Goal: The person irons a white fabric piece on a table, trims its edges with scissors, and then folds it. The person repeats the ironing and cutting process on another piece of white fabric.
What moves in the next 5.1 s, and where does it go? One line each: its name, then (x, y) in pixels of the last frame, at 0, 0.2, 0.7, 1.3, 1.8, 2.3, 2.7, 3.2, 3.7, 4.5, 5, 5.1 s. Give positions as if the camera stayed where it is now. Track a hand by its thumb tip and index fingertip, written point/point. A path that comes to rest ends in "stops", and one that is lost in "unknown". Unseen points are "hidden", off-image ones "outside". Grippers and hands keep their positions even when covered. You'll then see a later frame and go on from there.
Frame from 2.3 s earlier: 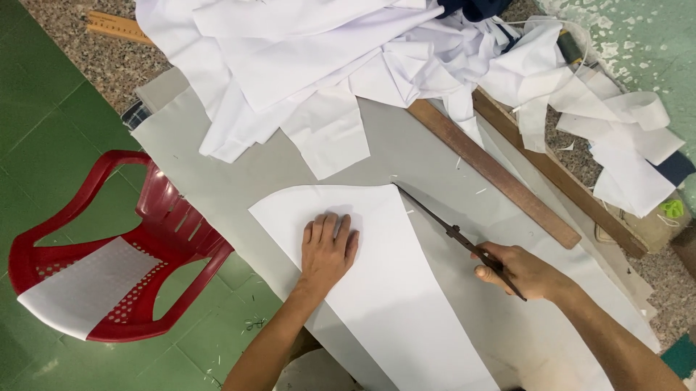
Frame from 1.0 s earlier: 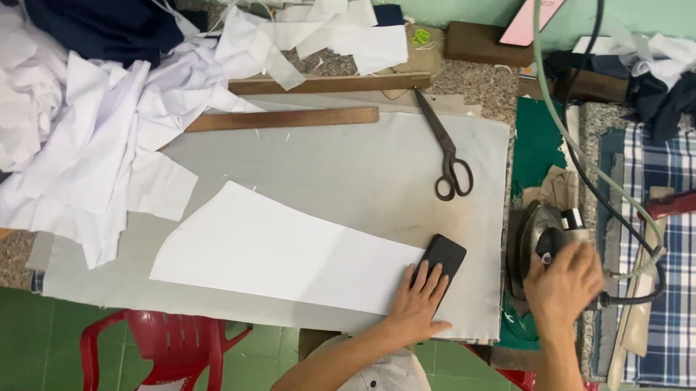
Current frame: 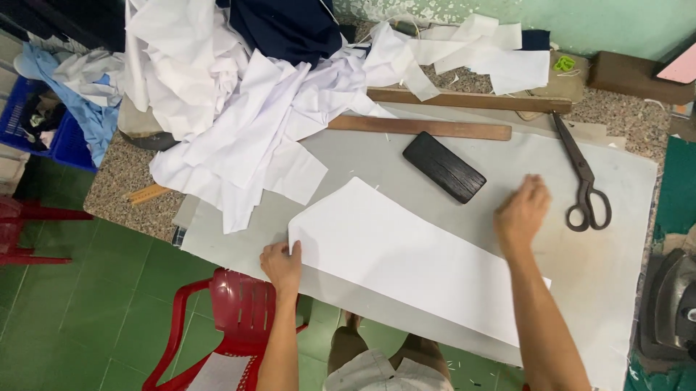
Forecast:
large dark metal scissors: (582, 174) (585, 172) (581, 171) (555, 263) (461, 301) (445, 281) (440, 279) (444, 283) (438, 274) (433, 266) stops
flat white fabric sleeve piece: (402, 258) (430, 262) (440, 267) stops
left hand: (301, 244)/(292, 248) (351, 250)/(346, 254) (421, 299)/(420, 294) (419, 301)/(422, 287) (412, 297)/(418, 287) (410, 299)/(416, 290) (410, 299)/(415, 290) (408, 298)/(414, 291) (407, 296)/(413, 291) (398, 292)/(406, 284) stops
right hand: (513, 200)/(527, 179) (564, 217)/(578, 196) (587, 218)/(595, 189) (537, 299)/(539, 288) (477, 337)/(459, 336) (451, 315)/(444, 319) (441, 313)/(439, 322) (455, 306)/(445, 325) (443, 302)/(437, 319) (439, 297)/(429, 306) (442, 301)/(430, 310) (437, 295)/(426, 304)

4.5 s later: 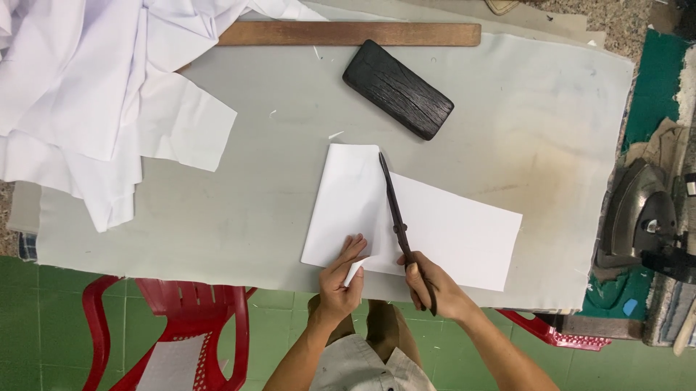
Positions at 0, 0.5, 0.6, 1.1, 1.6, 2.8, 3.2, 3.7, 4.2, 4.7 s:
large dark metal scissors: (400, 229) (403, 234) (400, 229) (393, 221) (390, 221) (534, 109) (537, 97) stops
flat white fabric sleeve piece: (405, 219) (405, 220) (405, 219) (405, 218) (404, 218) (405, 220) (388, 221) (322, 268) outside outside
left hand: (361, 267)/(369, 254) (358, 266)/(367, 254) (357, 267)/(367, 256) (357, 267)/(366, 257) (357, 269)/(367, 257) (374, 260)/(384, 252) (252, 238)/(253, 228) (129, 356)/(144, 342) outside outside
right hand: (411, 266)/(397, 271) (415, 270)/(399, 276) (409, 264)/(394, 270) (395, 258)/(389, 262) (386, 256)/(387, 271) (520, 162)/(536, 154) (433, 254)/(441, 226) (415, 252)/(392, 241) (130, 313)/(135, 295) outside

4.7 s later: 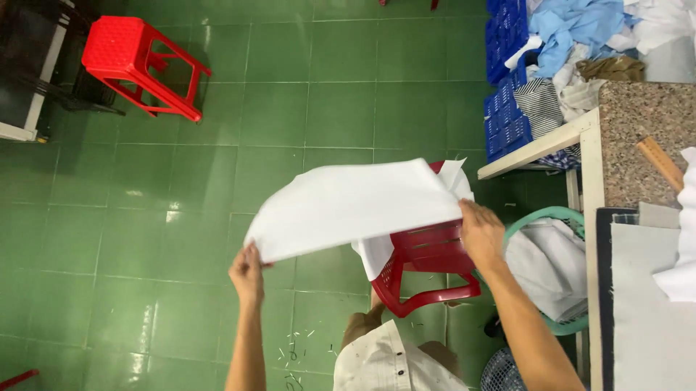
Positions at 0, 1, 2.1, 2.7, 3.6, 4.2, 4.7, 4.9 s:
crumpled white fabric piece: hidden hidden (636, 193) (636, 193) (673, 230) (675, 296) outside outside
left hand: (253, 250)/(252, 242) outside outside outside outside outside outside outside
right hand: (465, 214)/(459, 203) outside outside outside outside outside outside outside

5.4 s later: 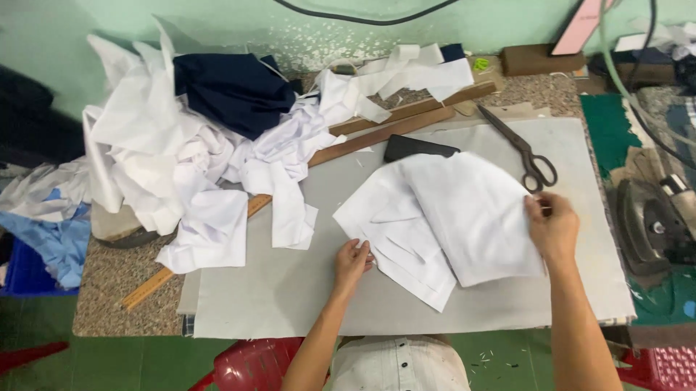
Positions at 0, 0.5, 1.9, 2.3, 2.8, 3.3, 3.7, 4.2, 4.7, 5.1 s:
creased white fabric sleeve piece: (468, 217) (482, 208) (444, 207) (452, 210) (458, 210) (458, 216) (439, 220) (435, 217) (452, 214) (454, 247)
wide white fabric panel: (391, 234) (392, 240) (265, 227) (267, 230) (233, 220) (223, 214) (208, 213) (216, 226) stops
left hand: (365, 242)/(357, 241) (368, 247)/(352, 242) (263, 235)/(245, 221) (336, 236)/(309, 228) (201, 224)/(180, 222) (252, 221)/(247, 218) (237, 239)/(204, 228) (359, 255)/(342, 243) (364, 252)/(344, 240) (405, 286)/(406, 297)
right hand: (524, 201)/(533, 200) (440, 234)/(438, 227) (570, 218)/(563, 232) (519, 228)/(541, 217) (433, 237)/(439, 221) (429, 196)/(439, 183) (430, 212)/(426, 192) (464, 178)/(455, 174) (369, 212)/(371, 207) (440, 285)/(443, 290)

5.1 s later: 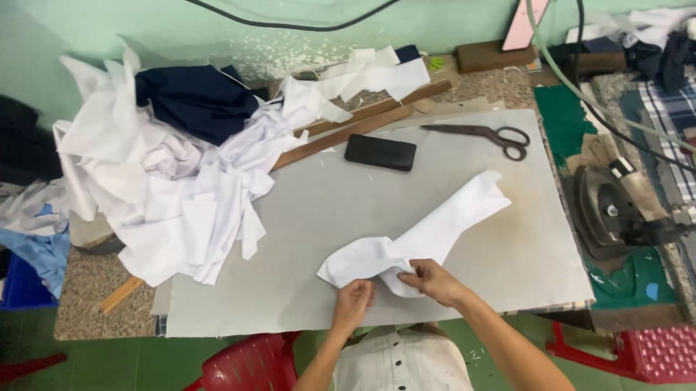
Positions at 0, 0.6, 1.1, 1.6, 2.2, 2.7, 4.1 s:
creased white fabric sleeve piece: (415, 241) (418, 245) (418, 242) (417, 241) (392, 182) (394, 193) (344, 193)
left hand: (365, 280)/(368, 291) (385, 275)/(387, 273) (369, 272)/(376, 276) (372, 276)/(375, 283) (250, 210)/(257, 199) (366, 248)/(359, 226) (266, 115)/(262, 113)
right hand: (399, 278)/(402, 283) (387, 284)/(390, 283) (387, 275)/(383, 279) (376, 292)/(382, 284) (510, 84)/(512, 107) (496, 109)/(501, 126) (482, 161)/(475, 149)

